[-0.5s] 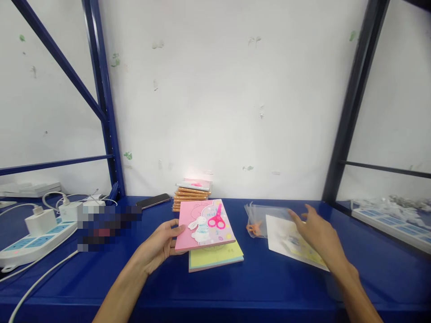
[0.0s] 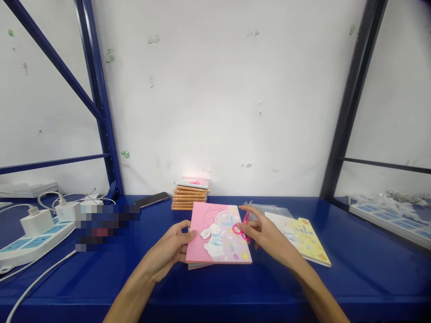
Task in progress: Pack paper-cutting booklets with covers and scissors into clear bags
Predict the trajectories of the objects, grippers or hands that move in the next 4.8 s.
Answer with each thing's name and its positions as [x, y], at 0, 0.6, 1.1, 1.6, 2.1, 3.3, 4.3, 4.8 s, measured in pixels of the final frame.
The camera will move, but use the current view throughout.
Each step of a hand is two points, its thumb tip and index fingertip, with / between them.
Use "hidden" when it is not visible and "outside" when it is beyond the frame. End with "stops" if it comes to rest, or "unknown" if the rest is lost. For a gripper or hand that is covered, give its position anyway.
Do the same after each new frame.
pink paper booklet: [215, 233] [202, 224] [218, 237] [153, 224] [156, 236] [178, 236] stops
pink scissors: [242, 227] [255, 239] stops
pink-lilac rabbit cover: [228, 236] [213, 224] [236, 229] [330, 204] [357, 247] [327, 238] stops
left hand: [202, 230]/[198, 226] [192, 224]/[188, 217] [207, 233]/[207, 226] [145, 225]/[144, 219] [141, 235]/[142, 233] [159, 226]/[157, 223] [159, 211]/[154, 203] [165, 214]/[157, 206]
right hand: [238, 222]/[240, 208] [253, 221]/[252, 228] [244, 213]/[253, 232] [347, 200]/[339, 210] [359, 240]/[371, 254] [306, 209]/[307, 215] unknown

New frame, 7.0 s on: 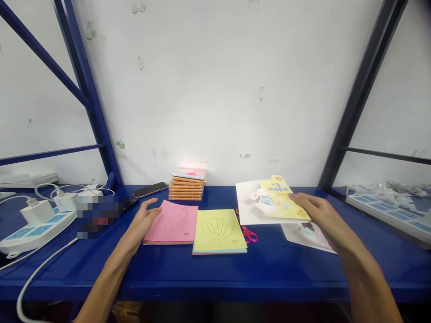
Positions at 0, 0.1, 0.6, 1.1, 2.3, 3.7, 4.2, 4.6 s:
pink paper booklet: [172, 223] [172, 224] [173, 224] [174, 224] [176, 220] [211, 214] stops
yellow rabbit cover: [273, 201] [265, 206] [225, 218] [225, 223] [222, 229] [223, 216] stops
left hand: [162, 206]/[158, 199] [160, 206]/[158, 199] [158, 207]/[156, 200] [166, 214]/[161, 203] [159, 209]/[162, 210] [205, 219]/[197, 201] [207, 219]/[191, 200] [211, 222]/[201, 205]
right hand: [288, 194]/[292, 212] [279, 196]/[284, 212] [241, 205]/[249, 220] [238, 213]/[249, 227] [236, 220]/[246, 234] [230, 216]/[224, 219] [226, 226]/[225, 226] [225, 227]/[220, 225]

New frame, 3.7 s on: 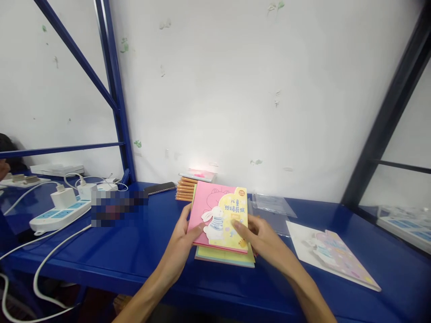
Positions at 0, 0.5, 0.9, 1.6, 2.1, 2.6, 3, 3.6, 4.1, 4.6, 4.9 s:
pink paper booklet: [215, 217] [214, 219] [214, 218] [212, 221] [211, 220] [207, 218] [198, 219] [189, 211] [192, 216] stops
yellow rabbit cover: [228, 221] [229, 223] [230, 223] [229, 228] [227, 226] [222, 222] [216, 220] [205, 207] [208, 216] [210, 217] [210, 220]
clear plastic bag: [273, 205] [273, 205] [273, 205] [273, 205] [271, 203] [280, 197] [276, 216] [264, 226] [262, 222] stops
left hand: [208, 221]/[202, 202] [210, 221]/[196, 201] [215, 225]/[206, 207] [218, 229]/[215, 219] [218, 229]/[216, 219] [215, 224]/[212, 214] [207, 222]/[203, 203] [194, 210]/[188, 197] [195, 216]/[195, 198] [198, 217]/[198, 200] [198, 218]/[199, 203]
right hand: [234, 221]/[229, 224] [230, 232]/[229, 232] [228, 233]/[224, 230] [270, 204]/[266, 201] [284, 204]/[290, 204] [294, 181]/[293, 193] [300, 208]/[304, 226] [273, 213]/[264, 212] [270, 212]/[255, 202] [275, 208]/[262, 192] [279, 208]/[265, 194]

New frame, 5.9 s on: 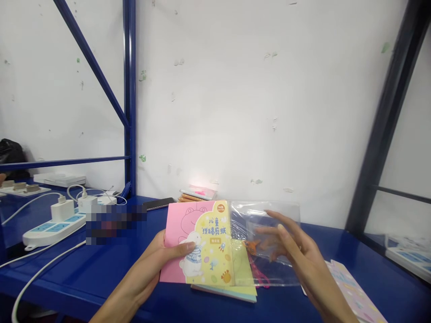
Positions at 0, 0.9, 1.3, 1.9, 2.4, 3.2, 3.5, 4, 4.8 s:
pink paper booklet: [193, 242] [192, 243] [193, 238] [192, 227] [206, 241] [215, 249] [200, 253] [167, 232] [170, 236]
yellow rabbit cover: [211, 245] [211, 245] [210, 242] [215, 229] [215, 242] [214, 270] [196, 270] [163, 245] [166, 249]
clear plastic bag: [263, 244] [261, 243] [257, 244] [247, 224] [256, 246] [215, 266] [201, 257] [167, 233] [170, 237]
left hand: [200, 242]/[200, 225] [199, 244]/[201, 224] [199, 242]/[200, 222] [196, 237]/[190, 226] [193, 241]/[160, 203] [196, 238]/[197, 222] [181, 225]/[182, 219] [152, 207]/[148, 208] [158, 211]/[156, 214]
right hand: [278, 225]/[266, 212] [276, 222]/[264, 213] [270, 228]/[260, 217] [261, 237]/[284, 201] [243, 251]/[233, 250] [232, 242]/[224, 250] [241, 250]/[229, 233] [270, 257]/[265, 252] [257, 278]/[265, 275]

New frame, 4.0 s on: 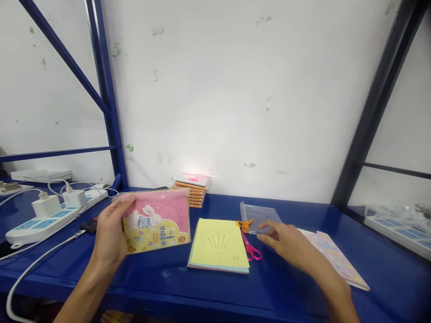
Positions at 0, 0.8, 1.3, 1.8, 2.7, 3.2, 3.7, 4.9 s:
pink paper booklet: [158, 220] [163, 224] [161, 224] [150, 217] [213, 256] [212, 257] stops
pink scissors: [251, 249] [249, 246] [257, 232] [250, 225] [238, 236] [231, 230] [231, 233] [207, 242]
yellow rabbit cover: [155, 232] [159, 236] [158, 236] [147, 230] [209, 273] stops
clear plastic bag: [158, 221] [163, 224] [162, 223] [151, 217] [213, 257] [213, 256] [214, 257] [210, 256]
left hand: [139, 197]/[136, 197] [147, 200]/[145, 203] [149, 199]/[149, 203] [133, 193]/[127, 198] [201, 229]/[197, 237] [200, 229]/[196, 240] [200, 228]/[196, 240] [201, 236]/[196, 238]
right hand: [261, 234]/[257, 230] [250, 253]/[257, 250] [258, 242]/[266, 247] [255, 229]/[259, 240] [254, 236]/[242, 217] [255, 229]/[245, 216] [258, 230]/[245, 215] [232, 238]/[218, 226]

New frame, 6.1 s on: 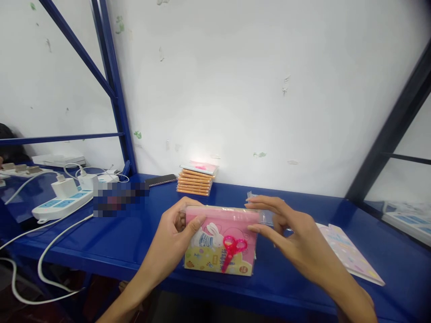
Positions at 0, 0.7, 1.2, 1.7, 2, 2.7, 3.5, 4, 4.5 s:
pink paper booklet: [220, 240] [221, 242] [222, 241] [221, 243] [222, 244] [227, 232] [224, 191] stops
pink scissors: [232, 249] [233, 252] [233, 251] [233, 252] [234, 254] [240, 244] [228, 189] stops
yellow rabbit cover: [213, 254] [213, 255] [214, 255] [213, 256] [213, 257] [216, 246] [218, 193] stops
clear plastic bag: [222, 239] [222, 241] [222, 241] [222, 243] [223, 244] [228, 232] [224, 191] stops
yellow paper booklet: [224, 209] [224, 209] [224, 209] [224, 209] [224, 209] [224, 209] [224, 209] [224, 209] [223, 230]
left hand: [208, 215]/[205, 215] [203, 218]/[205, 217] [204, 216]/[203, 214] [200, 222]/[184, 231] [202, 220]/[197, 207] [197, 217]/[199, 191] [174, 203]/[182, 208] [221, 232]/[217, 214] [195, 209]/[202, 200]
right hand: [253, 221]/[249, 206] [254, 226]/[254, 217] [254, 227]/[265, 242] [247, 226]/[263, 239] [245, 226]/[251, 215] [255, 209]/[250, 210] [230, 177]/[231, 176] [247, 230]/[262, 250] [247, 230]/[262, 248]

